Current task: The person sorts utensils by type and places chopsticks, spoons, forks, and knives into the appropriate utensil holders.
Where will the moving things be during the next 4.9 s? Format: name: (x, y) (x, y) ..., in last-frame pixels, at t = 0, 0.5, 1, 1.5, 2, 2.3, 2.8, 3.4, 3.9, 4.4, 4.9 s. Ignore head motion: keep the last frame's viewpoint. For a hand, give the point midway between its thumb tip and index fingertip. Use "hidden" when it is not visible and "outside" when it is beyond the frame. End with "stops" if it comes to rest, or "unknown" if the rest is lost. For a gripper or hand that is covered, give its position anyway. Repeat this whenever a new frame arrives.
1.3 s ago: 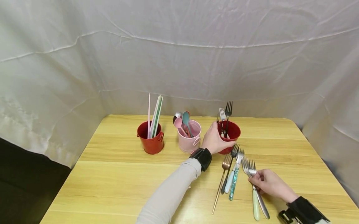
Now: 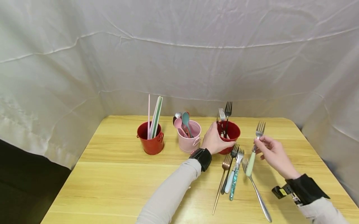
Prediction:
fork with pale green handle: (254, 151) (253, 126) (247, 116) (236, 124) hidden hidden hidden hidden hidden hidden hidden
all-silver fork: (256, 190) (256, 190) (256, 190) (256, 190) (256, 190) (256, 190) (256, 190) (256, 189) (259, 189) (265, 186) (268, 172)
right hand: (256, 142) (256, 119) (249, 108) (238, 115) (247, 132) (250, 147) (253, 165) (254, 181) (257, 185) (259, 182) (262, 167)

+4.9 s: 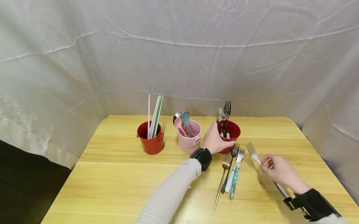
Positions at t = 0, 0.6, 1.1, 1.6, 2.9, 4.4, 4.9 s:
all-silver fork: (268, 171) (257, 143) (252, 123) (249, 110) (223, 126) stops
right hand: (262, 167) (254, 139) (253, 120) (250, 106) (239, 123) (234, 169) (234, 168)

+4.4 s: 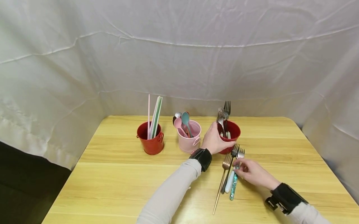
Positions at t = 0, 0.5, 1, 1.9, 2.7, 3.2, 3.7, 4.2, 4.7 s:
fork with teal patterned handle: (236, 175) (236, 174) (236, 175) (245, 164) (253, 152) (253, 136) (250, 117) (241, 113) (225, 125)
right hand: (235, 169) (234, 168) (234, 168) (246, 161) (251, 146) (251, 130) (248, 112) (240, 108) (233, 118)

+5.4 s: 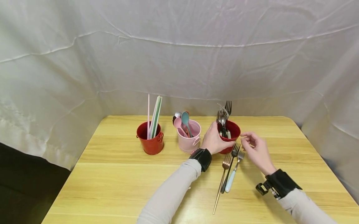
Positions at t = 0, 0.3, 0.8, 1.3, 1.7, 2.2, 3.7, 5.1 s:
fork with light blue handle: (234, 171) (234, 171) (234, 171) (235, 172) (240, 174) (240, 174) (250, 164) (247, 114)
right hand: (242, 137) (240, 152) (235, 165) (234, 169) (239, 170) (241, 172) (249, 158) (246, 113)

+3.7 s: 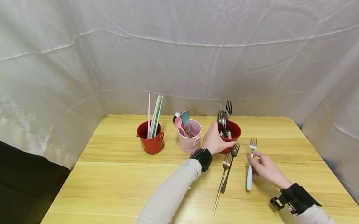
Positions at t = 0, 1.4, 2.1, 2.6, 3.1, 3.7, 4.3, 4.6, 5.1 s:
fork with light blue handle: (251, 164) (247, 114) (229, 124) stops
black fork: (229, 169) (229, 169) (229, 169) (229, 169) (229, 169) (230, 169) (242, 174) stops
right hand: (249, 159) (246, 113) (235, 121) (244, 132) (238, 160) (230, 170) (238, 174) (242, 170) (243, 170)

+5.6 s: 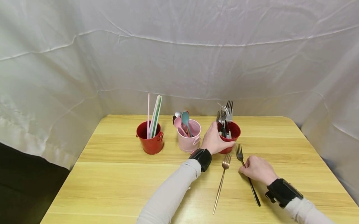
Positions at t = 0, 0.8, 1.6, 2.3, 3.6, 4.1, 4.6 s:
black fork: (248, 175) (250, 173) (256, 156) (259, 118) (226, 120) stops
right hand: (245, 170) (245, 166) (251, 148) (257, 116) (241, 127) (240, 150) (230, 171)

